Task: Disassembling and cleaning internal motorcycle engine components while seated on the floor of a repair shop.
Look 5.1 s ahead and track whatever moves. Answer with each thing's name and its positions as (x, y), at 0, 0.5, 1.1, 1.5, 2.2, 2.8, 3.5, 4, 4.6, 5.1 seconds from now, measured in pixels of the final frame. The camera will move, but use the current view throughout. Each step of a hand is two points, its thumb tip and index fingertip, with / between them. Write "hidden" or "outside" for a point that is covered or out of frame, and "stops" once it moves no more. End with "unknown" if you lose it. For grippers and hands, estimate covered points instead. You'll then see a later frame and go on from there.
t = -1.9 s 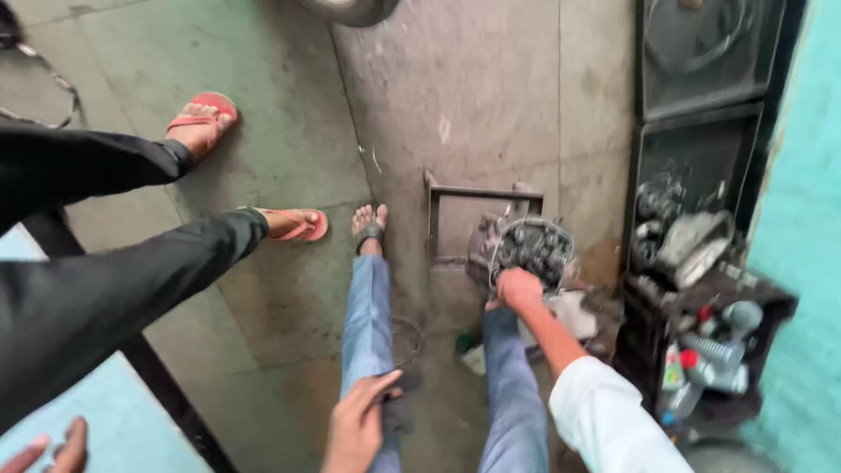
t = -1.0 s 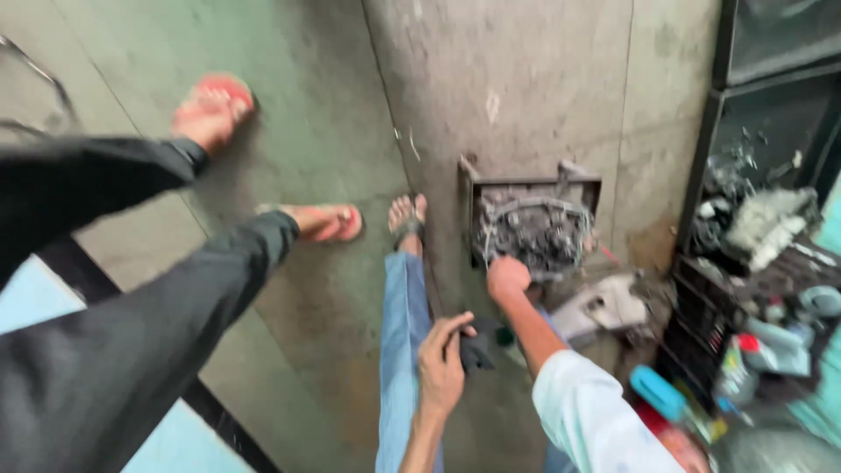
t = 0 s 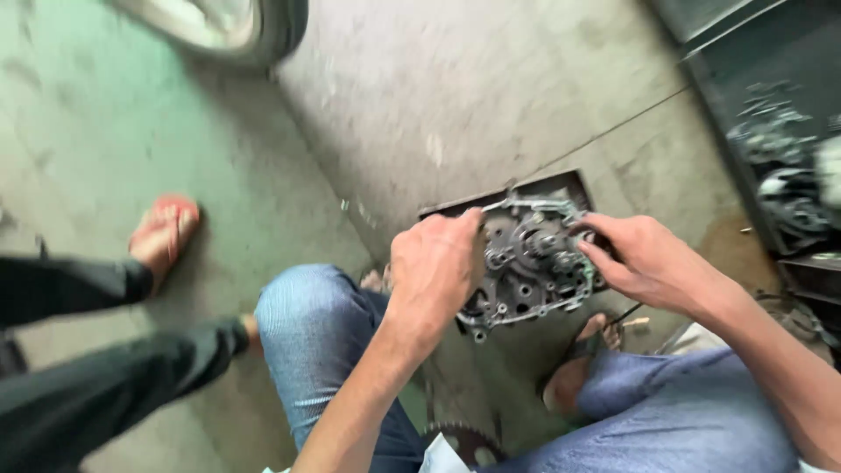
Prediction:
dark cleaning rag: (496, 292) (540, 332) (496, 283) (611, 277) (536, 288) (590, 294) (562, 327) (604, 316) (569, 312) (537, 291)
left hand: (472, 238)/(474, 222) (517, 318)/(530, 276) (494, 327)/(488, 307) (494, 303)/(504, 280) (503, 262)/(500, 261) (502, 259)/(506, 257) (504, 266)/(505, 264) (518, 247)/(522, 241) stops
right hand: (578, 247)/(572, 228) (535, 361)/(526, 315) (493, 289)/(483, 271) (611, 293)/(597, 266) (540, 311)/(526, 296) (598, 332)/(604, 318) (584, 340)/(575, 320) (603, 305)/(622, 303) (502, 289)/(503, 278) (553, 290)/(551, 280)

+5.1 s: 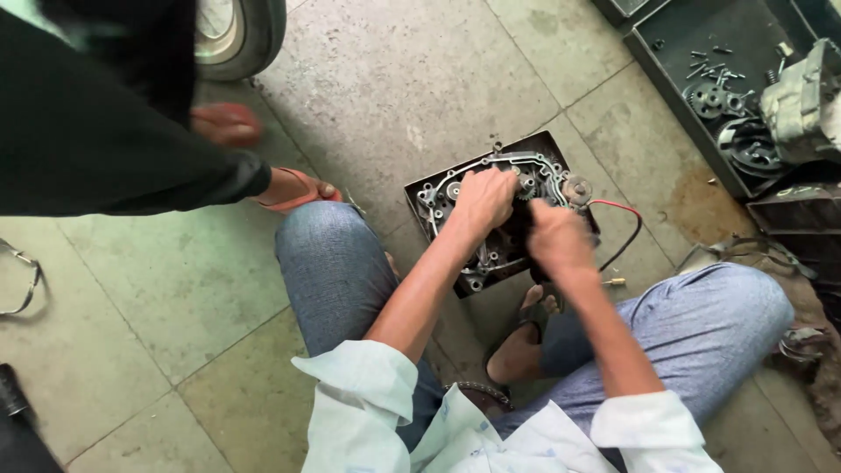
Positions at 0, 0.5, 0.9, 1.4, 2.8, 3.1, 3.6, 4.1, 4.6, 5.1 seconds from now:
dark cleaning rag: (528, 230) (553, 182) (553, 182) (558, 205) (587, 197) (580, 200) (552, 201) (561, 235) (574, 280) (465, 174)
left hand: (506, 194)/(505, 191) (508, 194)/(512, 194) (512, 205)/(523, 186) (523, 203)/(522, 185) (585, 218)/(595, 206) (529, 227)/(575, 226) (504, 227)/(468, 189) (526, 236)/(487, 200) (445, 255)/(421, 233) (450, 181)/(463, 152)
right hand: (543, 225)/(540, 216) (548, 179)/(561, 158) (550, 202)/(551, 182) (543, 208)/(540, 184) (576, 247)/(583, 217) (540, 305)/(547, 263) (544, 216)/(553, 199) (496, 226)/(500, 206) (608, 266)/(591, 250) (582, 221)/(568, 189)

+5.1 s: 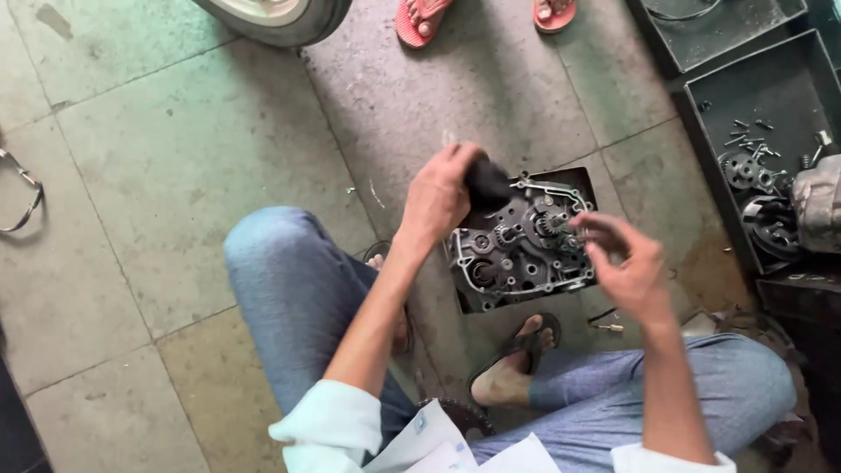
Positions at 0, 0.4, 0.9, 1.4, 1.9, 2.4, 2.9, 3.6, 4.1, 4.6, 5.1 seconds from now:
dark cleaning rag: (485, 183) (517, 222) (466, 234) (507, 231) (435, 218) (504, 210) (499, 217) (513, 181) (526, 267) (543, 266) (590, 227)
left hand: (469, 186)/(487, 161) (518, 216)/(535, 211) (462, 218)/(463, 218) (491, 233)/(489, 231) (436, 230)/(433, 220) (467, 202)/(473, 186) (459, 202)/(458, 197) (464, 201)/(460, 206) (477, 222)/(472, 224) (470, 232)/(463, 237) (477, 227)/(473, 222)
right hand: (585, 248)/(578, 215) (519, 255)/(522, 242) (530, 264)/(530, 247) (544, 265)/(548, 235) (549, 268)/(557, 235) (528, 206)/(518, 197) (512, 221)/(502, 202) (544, 149)/(543, 150) (547, 278)/(539, 266) (581, 277)/(571, 270) (586, 265)/(577, 238)

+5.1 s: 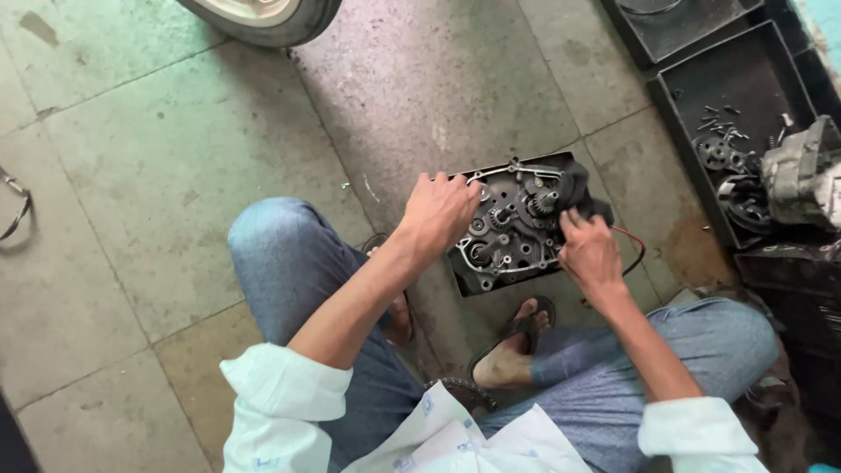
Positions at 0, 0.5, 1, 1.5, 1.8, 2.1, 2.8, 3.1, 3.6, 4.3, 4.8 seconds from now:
dark cleaning rag: (578, 200) (516, 254) (605, 247) (580, 219) (570, 217) (625, 231) (601, 228) (561, 230) (595, 219) (576, 203) (583, 229)
left hand: (470, 201)/(466, 196) (483, 208)/(493, 189) (462, 200)/(467, 183) (473, 210)/(481, 191) (467, 219)/(473, 205) (461, 216)/(476, 199) (531, 235)/(558, 201) (548, 235)/(561, 196) (558, 209)/(559, 183) (558, 208)/(558, 189) (559, 212)/(551, 194)
right hand: (574, 237)/(566, 211) (538, 256)/(534, 232) (616, 269)/(607, 262) (553, 234)/(555, 226) (575, 250)/(563, 224) (626, 237)/(634, 213) (598, 220)/(604, 204) (572, 239)/(562, 224) (599, 205)/(612, 197) (575, 202)/(565, 186) (604, 234)/(583, 223)

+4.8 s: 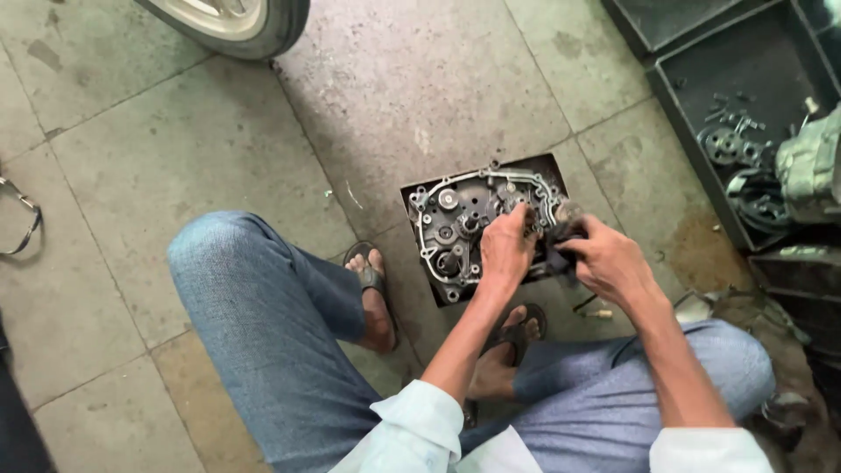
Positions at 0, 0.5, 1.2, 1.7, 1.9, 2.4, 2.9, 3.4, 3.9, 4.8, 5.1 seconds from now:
dark cleaning rag: (564, 250) (555, 237) (543, 278) (571, 246) (577, 232) (560, 263) (504, 260) (554, 291) (487, 292) stops
left hand: (539, 232)/(530, 213) (537, 232)/(530, 216) (540, 274)/(525, 251) (539, 244)/(540, 236) (549, 266)/(552, 261) (529, 329)/(531, 262) (429, 241)/(415, 209) (427, 252)/(429, 227) (446, 270)/(449, 243) (456, 267)/(451, 244) (441, 269)/(441, 236)
right hand: (586, 255)/(563, 244) (554, 227)/(545, 211) (561, 277)/(551, 252) (563, 234)/(570, 216) (569, 229)/(574, 215) (566, 257)/(575, 245) (482, 275)/(484, 254) (559, 276)/(553, 268) (471, 286)/(466, 264) (472, 282)/(465, 270) (481, 288)/(467, 256)

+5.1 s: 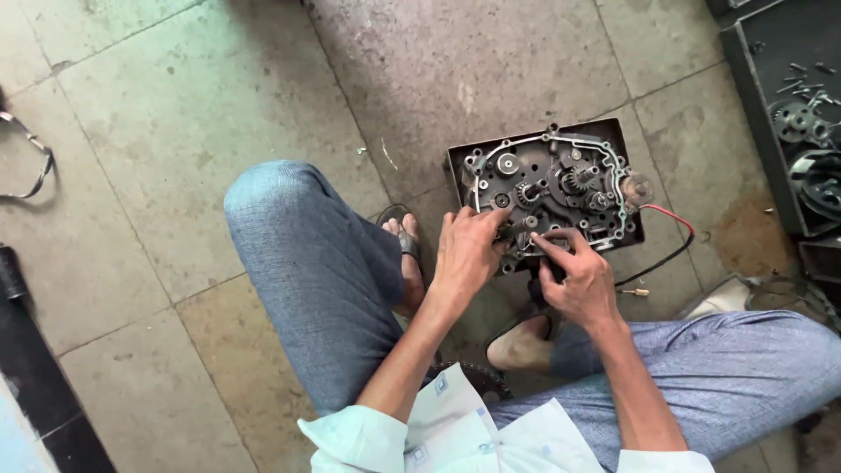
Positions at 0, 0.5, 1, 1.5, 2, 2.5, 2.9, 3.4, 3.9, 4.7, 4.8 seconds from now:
dark cleaning rag: (548, 272) (539, 274) (540, 281) (562, 279) (568, 240) (651, 233) (614, 245) (665, 242) (586, 290) (546, 150) (546, 148)
left hand: (502, 245)/(507, 210) (514, 242)/(513, 208) (513, 244)/(515, 207) (492, 237)/(500, 208) (512, 239)/(507, 209) (519, 236)/(517, 224) (521, 238)/(518, 223) (526, 239)/(511, 206) (567, 306)/(597, 249) (564, 295)/(575, 291) (565, 303)/(568, 300)
right hand: (545, 266)/(534, 233) (538, 267)/(530, 245) (538, 269)/(528, 248) (563, 248)/(561, 235) (556, 232)/(571, 223) (676, 245)/(661, 223) (575, 262)/(561, 239) (688, 262)/(682, 248) (610, 302)/(615, 267) (556, 156)/(546, 138) (554, 157)/(540, 143)

